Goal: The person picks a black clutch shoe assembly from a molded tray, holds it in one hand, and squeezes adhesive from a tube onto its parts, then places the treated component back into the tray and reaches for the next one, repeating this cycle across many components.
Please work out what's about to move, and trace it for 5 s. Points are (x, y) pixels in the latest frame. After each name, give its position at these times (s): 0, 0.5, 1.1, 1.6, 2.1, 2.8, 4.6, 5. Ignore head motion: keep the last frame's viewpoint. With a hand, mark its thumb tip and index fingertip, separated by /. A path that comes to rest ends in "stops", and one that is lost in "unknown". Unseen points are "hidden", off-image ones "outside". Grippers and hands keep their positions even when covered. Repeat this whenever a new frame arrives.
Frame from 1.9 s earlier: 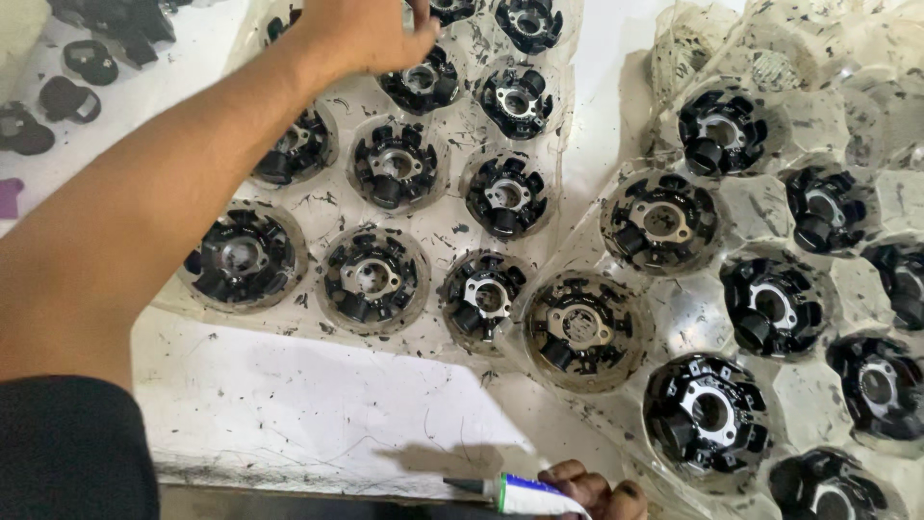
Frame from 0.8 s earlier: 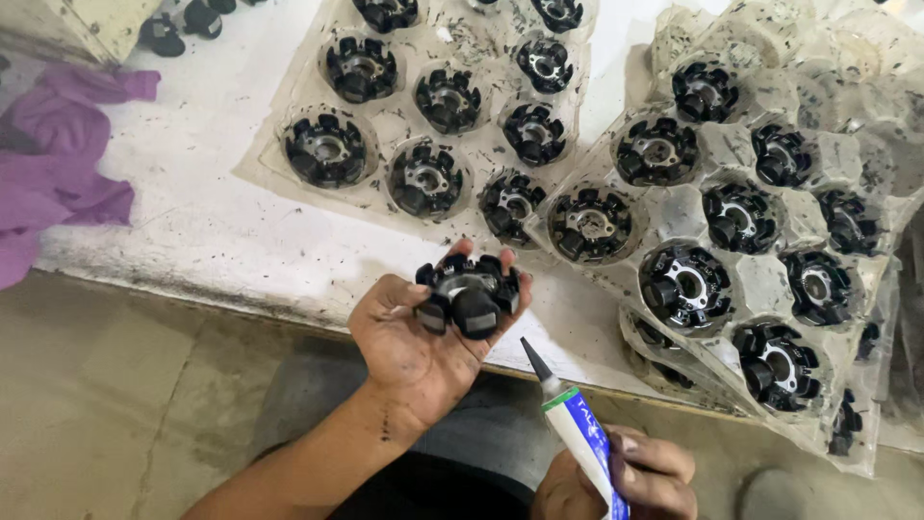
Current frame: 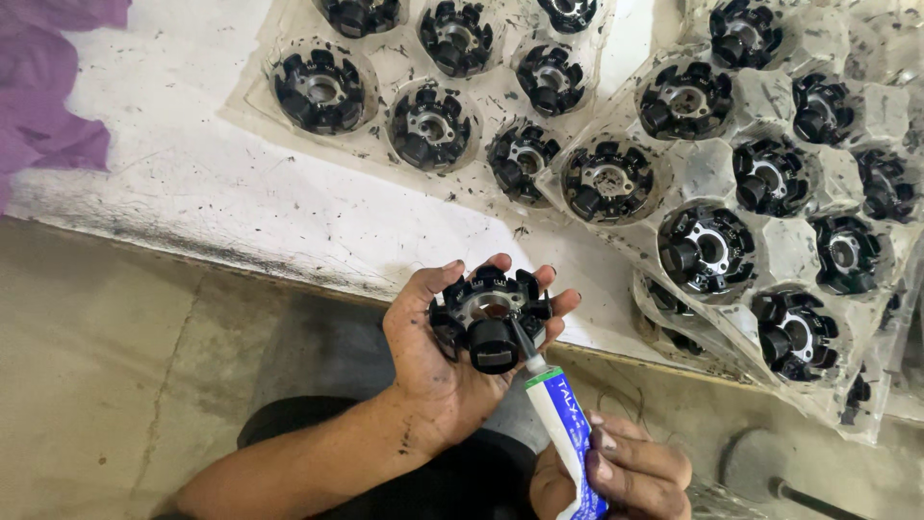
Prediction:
adhesive tube: (563, 423) (567, 431) (643, 386) (615, 450) (612, 459) (616, 461) (539, 368) (608, 389)
black clutch assembly: (489, 316) (487, 312) (478, 288) (496, 332) (505, 339) (510, 339) outside outside
black clutch assembly: hidden hidden hidden hidden hidden hidden outside (468, 156)
left hand: (451, 266)/(504, 259) (451, 262)/(502, 257) (441, 257)/(476, 221) (504, 349)/(510, 285) (517, 355)/(524, 297) (511, 349)/(521, 297) outside (426, 121)/(480, 102)
right hand: (566, 452)/(607, 458) (575, 443)/(611, 465) (689, 415)/(715, 417) (668, 504)/(691, 494) (656, 513)/(661, 509) (674, 517)/(669, 516) (559, 370)/(575, 367) (641, 408)/(647, 419)

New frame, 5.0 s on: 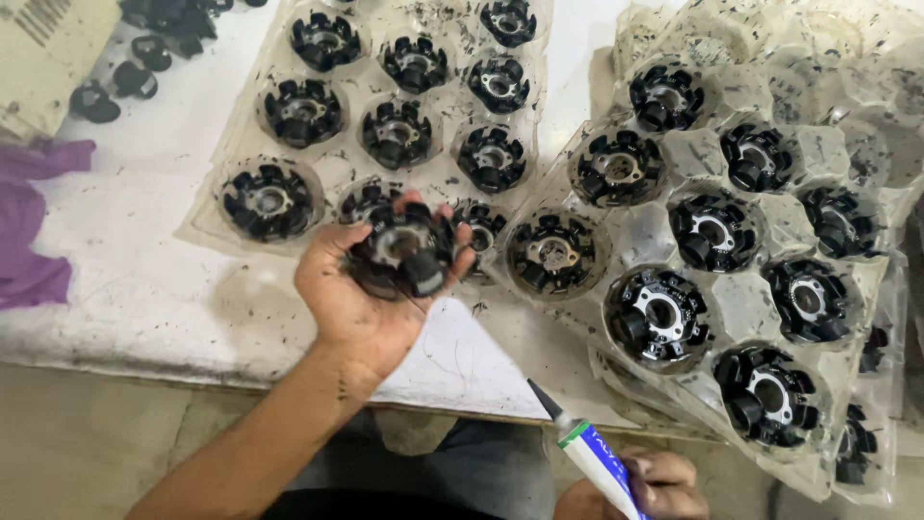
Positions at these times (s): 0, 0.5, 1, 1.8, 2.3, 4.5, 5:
adhesive tube: (596, 462) (565, 518) outside outside outside (506, 409) (515, 401)
black clutch assembly: (403, 250) (420, 495) (429, 510) (424, 460) (367, 518) hidden (438, 6)
left hand: (355, 226)/(409, 198) (416, 352)/(482, 336) (426, 362)/(489, 349) (400, 339)/(457, 294) (476, 473)/(493, 398) unknown
right hand: (632, 482)/(643, 493) outside outside outside outside (505, 423)/(535, 430) (529, 407)/(553, 427)

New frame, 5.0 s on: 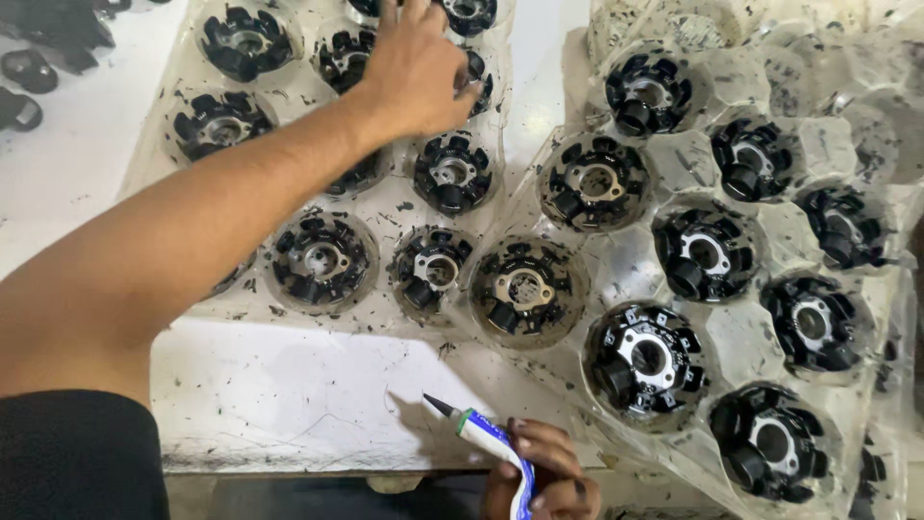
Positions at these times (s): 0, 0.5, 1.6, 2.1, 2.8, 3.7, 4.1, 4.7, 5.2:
adhesive tube: (494, 441) (529, 457) outside outside outside outside outside outside (562, 481)
black clutch assembly: (471, 82) (457, 124) outside (364, 517) (375, 499) outside outside outside (403, 249)
left hand: (473, 89)/(446, 80) (472, 126)/(440, 119) (326, 463)/(389, 437) (340, 457)/(396, 436) (335, 440)/(398, 423) outside/(380, 514) outside/(394, 488) outside/(391, 472) (367, 192)/(403, 184)
right hand: (509, 447)/(536, 467) (544, 450)/(578, 452) outside outside outside outside outside outside (589, 512)/outside

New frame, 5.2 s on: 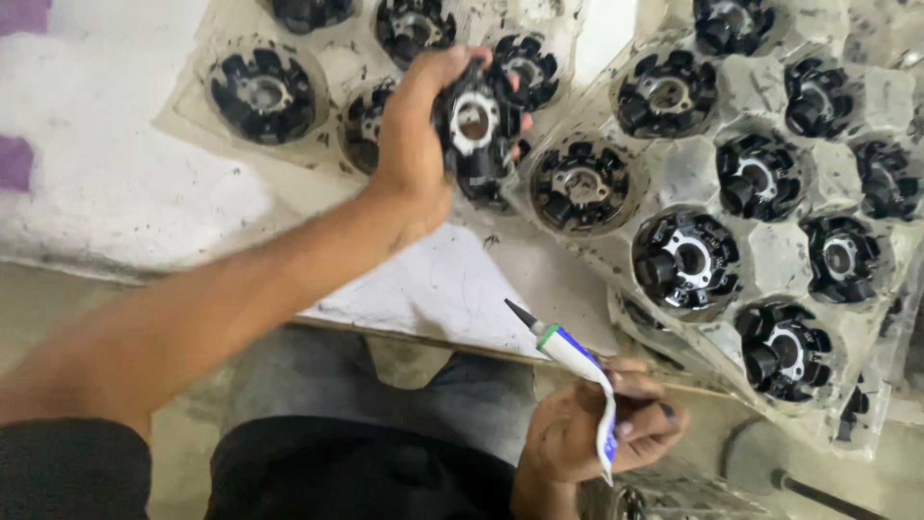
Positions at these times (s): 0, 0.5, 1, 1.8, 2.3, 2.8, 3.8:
adhesive tube: (580, 363) (520, 331) (515, 340) (578, 427) (561, 446) (566, 444) (518, 342)
black clutch assembly: (476, 123) (533, 4) outside stops
black clutch assembly: hidden hidden outside (458, 289) (474, 328) (473, 329) (498, 3)
left hand: (448, 64)/(478, 68) outside outside (403, 267)/(468, 230) (429, 301)/(487, 292) (435, 301)/(488, 293) outside
right hand: (604, 386)/(635, 411) (526, 343)/(555, 369) (522, 341)/(540, 361) (605, 468)/(637, 477) (557, 480)/outside (570, 472)/outside (509, 342)/(534, 377)

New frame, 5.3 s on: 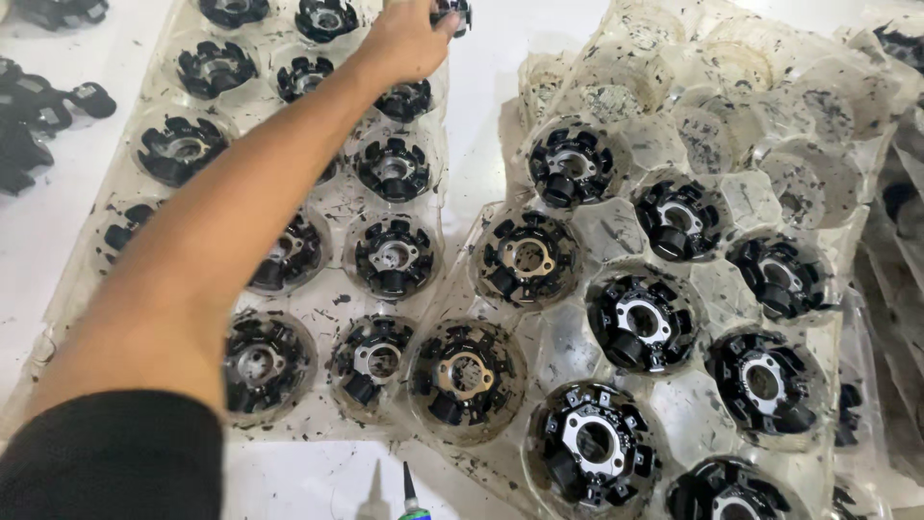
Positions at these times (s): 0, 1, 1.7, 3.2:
adhesive tube: (414, 510) outside outside outside
right hand: (456, 519)/outside outside outside outside

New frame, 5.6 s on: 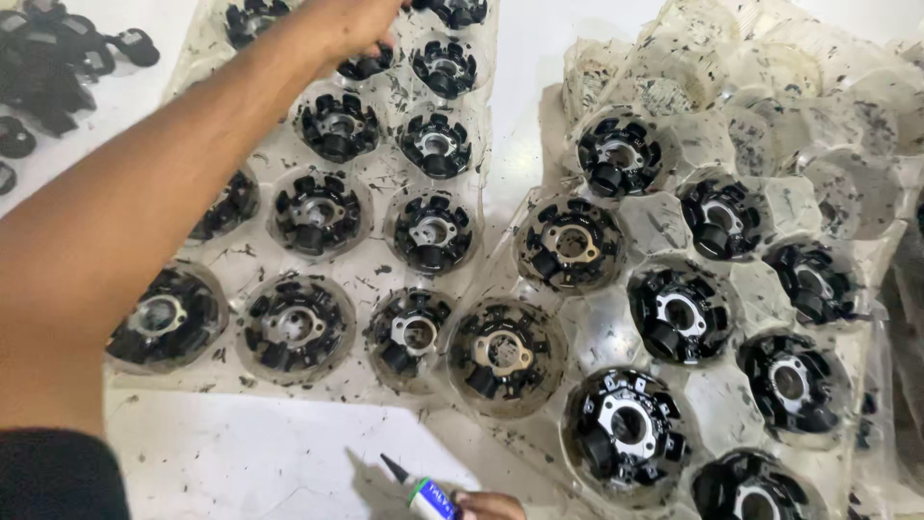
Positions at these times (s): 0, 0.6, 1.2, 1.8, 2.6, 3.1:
adhesive tube: (433, 503) (517, 478) outside outside outside outside
black clutch assembly: hidden (315, 410) outside outside outside outside
left hand: outside (250, 384)/(324, 332) (343, 497)/(408, 466) (350, 488)/(413, 461) outside/(374, 457) outside
right hand: (486, 490)/(505, 508) (531, 489)/(560, 483) outside outside outside outside

